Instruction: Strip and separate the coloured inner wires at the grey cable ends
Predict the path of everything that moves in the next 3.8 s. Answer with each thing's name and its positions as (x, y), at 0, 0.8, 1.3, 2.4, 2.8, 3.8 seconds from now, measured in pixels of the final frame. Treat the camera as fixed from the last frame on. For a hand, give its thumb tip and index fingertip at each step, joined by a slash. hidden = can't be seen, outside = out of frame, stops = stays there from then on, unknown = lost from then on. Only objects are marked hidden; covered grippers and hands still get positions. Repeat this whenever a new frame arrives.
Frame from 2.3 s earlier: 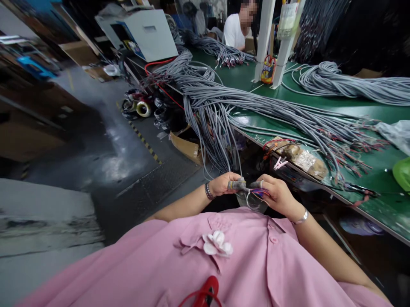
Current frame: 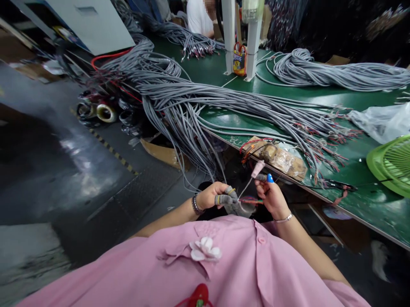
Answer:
grey cable with coloured inner wires: (238, 200) (231, 204) (228, 190) (236, 200) (241, 190) (251, 180)
left hand: (231, 201)/(234, 203) (230, 214)/(232, 207) (222, 194)/(228, 197) (231, 206)/(235, 217) (236, 203)/(239, 196) (248, 186)/(251, 183)
right hand: (268, 176)/(258, 181) (243, 206)/(246, 213) (262, 210)/(258, 203) (257, 200)/(251, 203) (267, 185)/(264, 195) (265, 162)/(258, 171)

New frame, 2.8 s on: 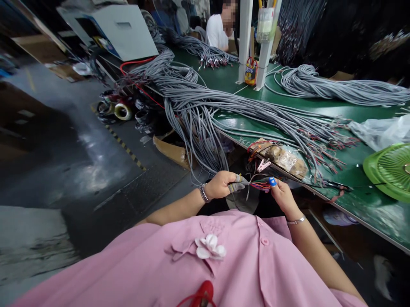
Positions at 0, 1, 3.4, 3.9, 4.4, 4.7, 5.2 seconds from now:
grey cable with coloured inner wires: (247, 182) (257, 175) hidden hidden hidden hidden hidden
small bunch of grey cables with frayed coloured ends: (252, 132) (252, 132) (245, 136) (244, 158) (242, 193) (223, 189) (235, 187)
left hand: (244, 191)/(246, 187) (254, 180)/(257, 178) (241, 133)/(238, 134) unknown
right hand: (271, 180)/(267, 190) (270, 159)/(263, 168) (264, 195)/(263, 196) (264, 195)/(263, 198) (266, 197)/(265, 198) (254, 200)/(253, 199) (232, 194)/(235, 184)

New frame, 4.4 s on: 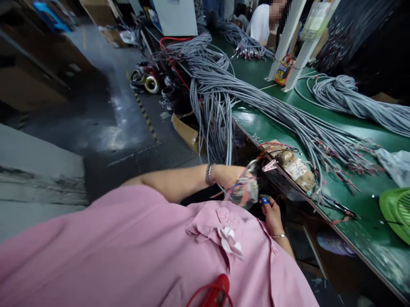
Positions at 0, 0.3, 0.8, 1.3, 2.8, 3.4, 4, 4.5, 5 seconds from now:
small bunch of grey cables with frayed coloured ends: (243, 186) (226, 177) (237, 179) (236, 172) (236, 177) (237, 175) (238, 176) (237, 171) (235, 174)
left hand: (251, 180)/(250, 177) (233, 191)/(230, 194) (238, 198)/(235, 197) (239, 185)/(232, 186) (238, 190)/(235, 188) (240, 185)/(235, 184) (239, 186)/(234, 186) (241, 181)/(231, 182) (242, 179)/(237, 179)
right hand: (264, 199)/(263, 200) (251, 197)/(250, 197) (232, 185)/(238, 177) (240, 180)/(246, 176) (262, 179)/(261, 179) (256, 189)/(257, 189) (252, 187)/(256, 188) (246, 200)/(247, 195) unknown

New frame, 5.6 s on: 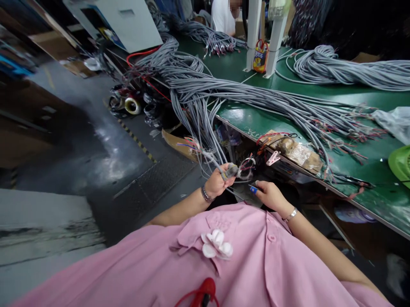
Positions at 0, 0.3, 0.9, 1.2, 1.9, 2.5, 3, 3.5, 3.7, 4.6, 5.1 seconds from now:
small bunch of grey cables with frayed coloured ends: (227, 171) (223, 179) (228, 184) (232, 188) (230, 192) (235, 184) (237, 184) (236, 189) (238, 189) (233, 190) (230, 188)
left hand: (235, 172)/(235, 176) (226, 181)/(229, 184) (237, 193)/(237, 193) (239, 195)/(239, 192) (240, 198)/(239, 197) (240, 188)/(237, 188) (242, 191)/(239, 191) (240, 193)/(239, 193) (241, 192)/(239, 192) (240, 196)/(239, 196) (238, 195)/(238, 194)
right hand: (250, 189)/(253, 193) (242, 189)/(238, 169) (244, 173)/(249, 178) (255, 173)/(256, 178) (243, 182)/(246, 179) (263, 186)/(261, 179) (255, 188)/(252, 190) (259, 178)/(258, 181) (247, 191)/(249, 182) (244, 190)/(247, 185) (249, 180)/(250, 179)

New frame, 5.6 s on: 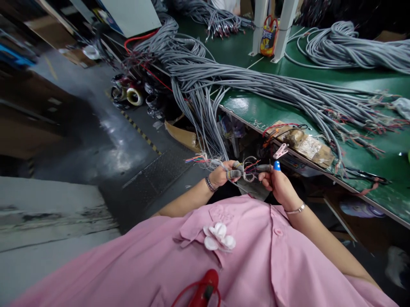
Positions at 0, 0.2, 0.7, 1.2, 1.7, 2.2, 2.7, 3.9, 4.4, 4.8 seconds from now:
left hand: (239, 174)/(241, 174) (238, 172)/(239, 171) (234, 173)/(236, 175) (230, 174)/(233, 178) (230, 174)/(231, 178) (229, 174)/(230, 178) (246, 172)/(246, 173) (233, 173)/(234, 172) stops
right hand: (271, 163)/(263, 174) (261, 175)/(260, 184) (250, 178)/(254, 185) (245, 177)/(251, 185) (244, 178)/(250, 186) (243, 178)/(250, 186) (254, 180)/(258, 189) (247, 178)/(256, 186) stops

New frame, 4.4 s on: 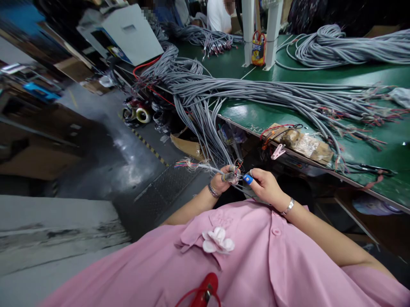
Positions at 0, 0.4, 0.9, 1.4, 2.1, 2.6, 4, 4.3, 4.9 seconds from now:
small bunch of grey cables with frayed coloured ends: (228, 175) (228, 174) (228, 174) (222, 159) (224, 177) (224, 177) (221, 173) (226, 175) (233, 182)
left hand: (232, 176)/(234, 175) (231, 175)/(234, 175) (234, 176)/(236, 174) (231, 159)/(230, 164) (233, 179)/(236, 177) (231, 178)/(234, 179) (226, 171)/(233, 172) (232, 178)/(238, 177) (242, 193)/(244, 194)
right hand: (246, 178)/(255, 186) (246, 178)/(255, 186) (245, 182)/(253, 190) (250, 209)/(258, 211) (241, 183)/(245, 178) (236, 184)/(242, 177) (234, 172)/(234, 164) (239, 179)/(232, 174) (253, 179)/(255, 184)

